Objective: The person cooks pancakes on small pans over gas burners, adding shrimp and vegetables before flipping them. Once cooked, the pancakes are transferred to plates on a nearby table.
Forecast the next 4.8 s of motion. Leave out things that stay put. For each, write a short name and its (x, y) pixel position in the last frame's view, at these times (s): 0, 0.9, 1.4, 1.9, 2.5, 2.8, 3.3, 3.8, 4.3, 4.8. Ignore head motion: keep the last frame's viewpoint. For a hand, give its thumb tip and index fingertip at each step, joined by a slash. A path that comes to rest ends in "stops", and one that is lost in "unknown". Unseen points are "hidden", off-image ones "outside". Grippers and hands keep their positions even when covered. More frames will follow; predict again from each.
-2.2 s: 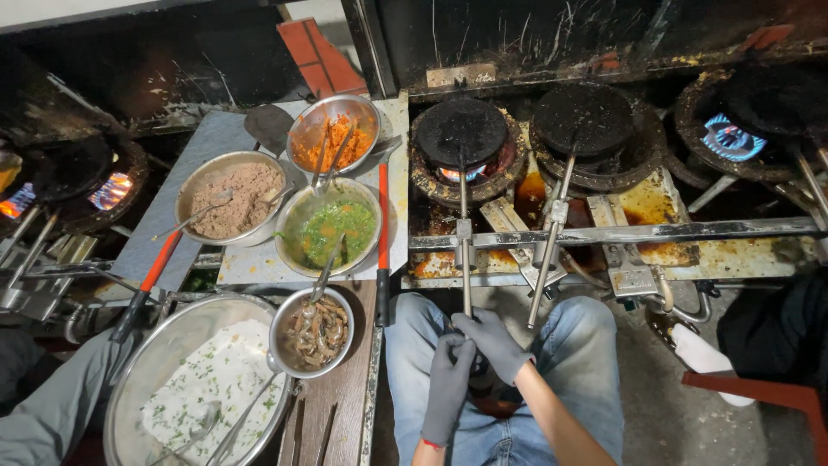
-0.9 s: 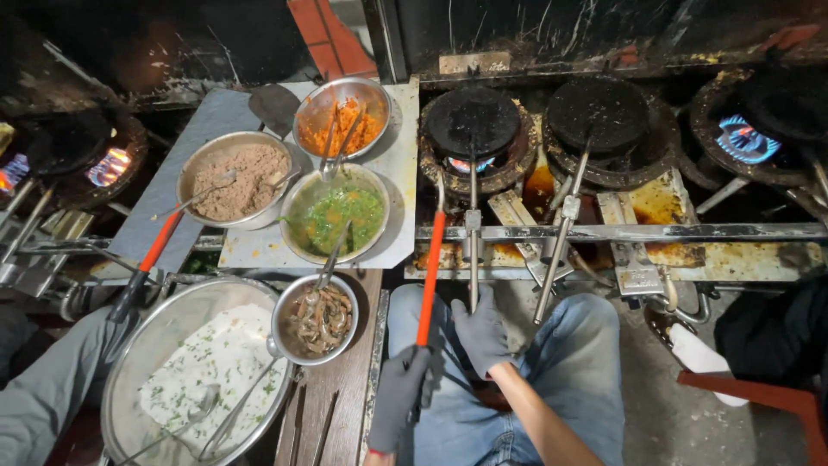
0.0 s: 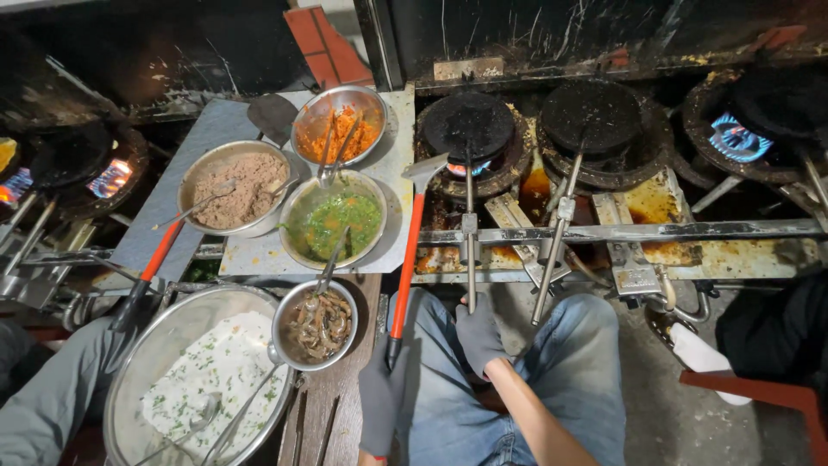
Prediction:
orange-handled metal spatula: (409, 261) (430, 254) (431, 251) (436, 246) (446, 167) (406, 191) (386, 221) stops
black pancake press lid with long metal handle: (467, 124) (467, 124) (467, 124) (467, 124) (457, 91) (461, 94) (457, 127) (468, 100) (472, 63) (453, 109)
long metal tongs: (314, 430) (314, 430) (314, 430) (314, 430) (314, 430) (314, 430) (296, 465) (424, 292) (449, 172) (406, 247)
yellow pancake with herbs: hidden hidden hidden hidden (458, 134) (458, 134) (458, 134) (458, 134) (467, 113) (417, 185)
left hand: (405, 350)/(392, 337) (418, 325)/(413, 316) (419, 322)/(415, 309) (423, 312)/(416, 298) (444, 217)/(435, 217) (413, 240)/(404, 239) outside (416, 334)/(418, 323) (447, 195)/(454, 208) (395, 285)/(392, 268)
right hand: (460, 310)/(466, 302) (459, 306)/(472, 301) (476, 298)/(476, 286) (443, 314)/(453, 320) (453, 189)/(443, 183) (456, 157)/(446, 156) (449, 293)/(451, 293) (483, 166)/(494, 183) outside/(490, 46) (478, 226)/(484, 220)

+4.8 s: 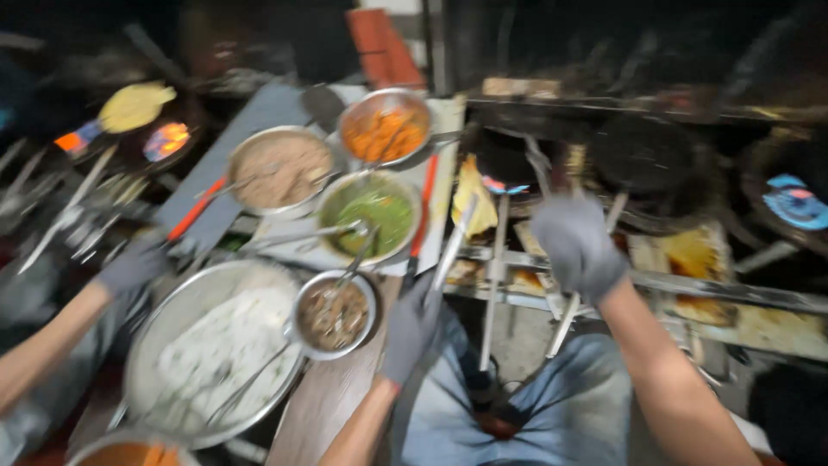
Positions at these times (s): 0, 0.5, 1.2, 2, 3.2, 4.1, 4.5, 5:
black pancake press lid with long metal handle: (515, 123) hidden hidden hidden (451, 191) (451, 191) (451, 191) (483, 167)
long metal tongs: (449, 256) outside outside outside outside stops
yellow pancake with herbs: (472, 197) (144, 413) outside outside outside outside hidden hidden
metal batter ladle: (251, 382) (251, 382) (251, 382) (251, 382) (249, 416) (210, 465) outside (282, 399)
left hand: (434, 293)/(432, 276) outside outside outside (248, 443)/(249, 427) outside outside (199, 459)/(238, 430)
right hand: (533, 247)/(540, 241) (465, 380)/(472, 376) outside outside (457, 388)/(454, 388) (458, 366)/(457, 358) (457, 384)/(457, 380) (478, 372)/(483, 364)

